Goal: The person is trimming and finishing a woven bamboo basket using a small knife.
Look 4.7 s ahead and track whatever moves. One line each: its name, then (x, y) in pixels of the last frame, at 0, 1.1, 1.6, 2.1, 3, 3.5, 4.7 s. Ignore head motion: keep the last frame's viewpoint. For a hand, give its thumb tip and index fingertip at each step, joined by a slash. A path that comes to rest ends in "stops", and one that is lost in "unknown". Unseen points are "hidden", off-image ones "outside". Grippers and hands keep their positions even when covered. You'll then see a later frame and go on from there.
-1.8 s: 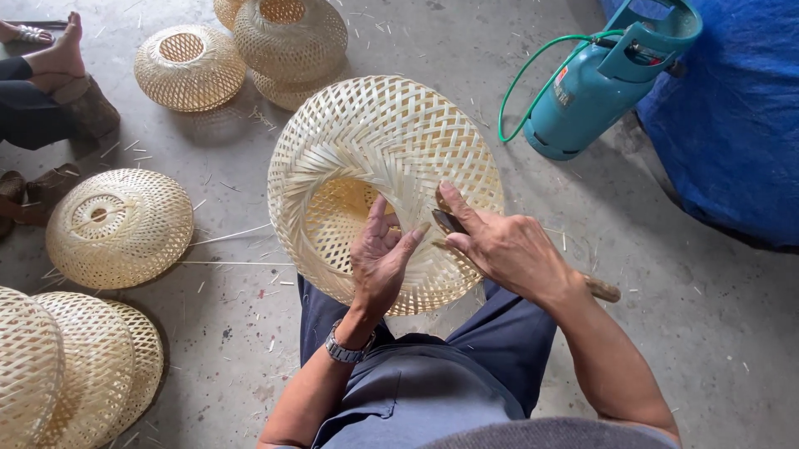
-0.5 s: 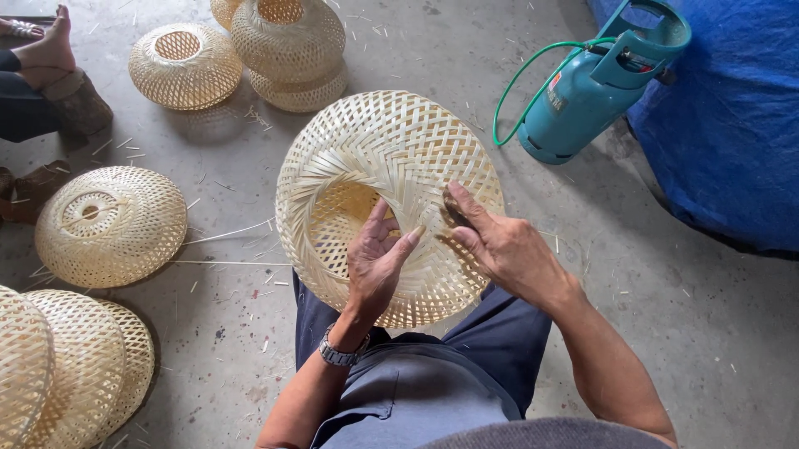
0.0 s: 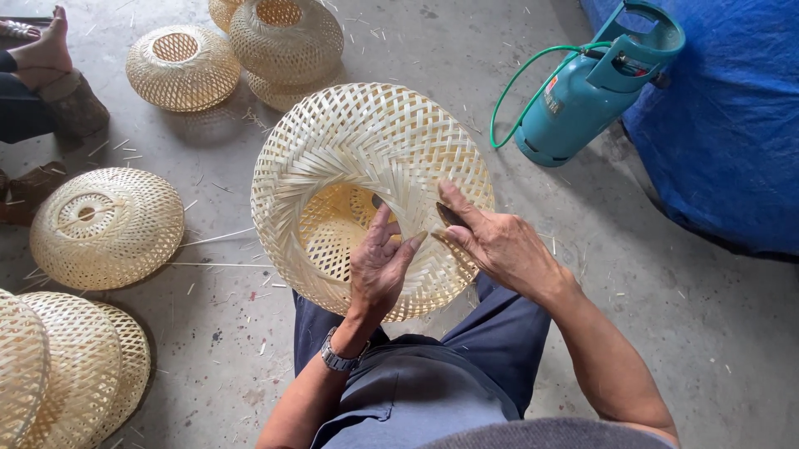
woven bamboo basket: (372, 201) (386, 214) (380, 214) (383, 219) (383, 231) (384, 230) (323, 214)
small knife with wooden handle: (514, 249) (542, 263) (537, 257) (525, 267) (508, 280) (509, 285) (480, 269)
left hand: (417, 242)/(389, 196) (424, 251)/(403, 205) (421, 256)/(402, 215) (419, 260)/(402, 219) (389, 246)/(392, 237) (342, 229)/(337, 216) (385, 222)/(388, 203)
right hand: (447, 235)/(443, 178) (472, 248)/(463, 191) (457, 255)/(438, 205) (523, 176)/(528, 139) (469, 255)/(469, 231) (474, 261)/(470, 236) (411, 250)/(414, 196)

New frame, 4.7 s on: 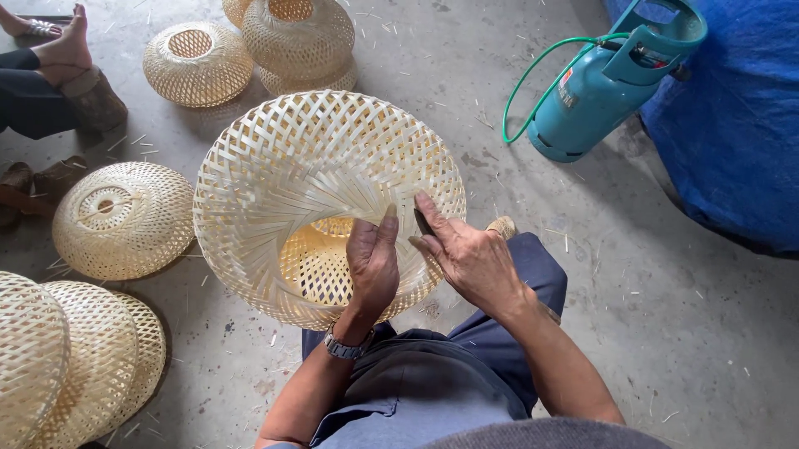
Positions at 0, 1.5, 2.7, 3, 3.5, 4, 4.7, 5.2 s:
woven bamboo basket: (330, 208) (368, 208) (352, 206) (353, 197) (367, 183) (504, 163) (414, 222) (441, 196)
small knife with wooden handle: (487, 266) (517, 268) (531, 238) (534, 232) (474, 312) (491, 319) (531, 291) (514, 298)
left hand: (391, 217)/(394, 198) (418, 232)/(412, 214) (426, 243)/(420, 222) (431, 255)/(424, 233) (439, 253)/(438, 228) (375, 264)/(378, 198) (304, 234)/(322, 216) (413, 207)/(358, 133)
right hand: (417, 245)/(420, 191) (457, 243)/(466, 186) (494, 200)/(500, 163) (503, 190)/(522, 146) (460, 260)/(456, 264) (509, 210)/(488, 213) (511, 238)/(507, 244) (529, 233)/(503, 229)

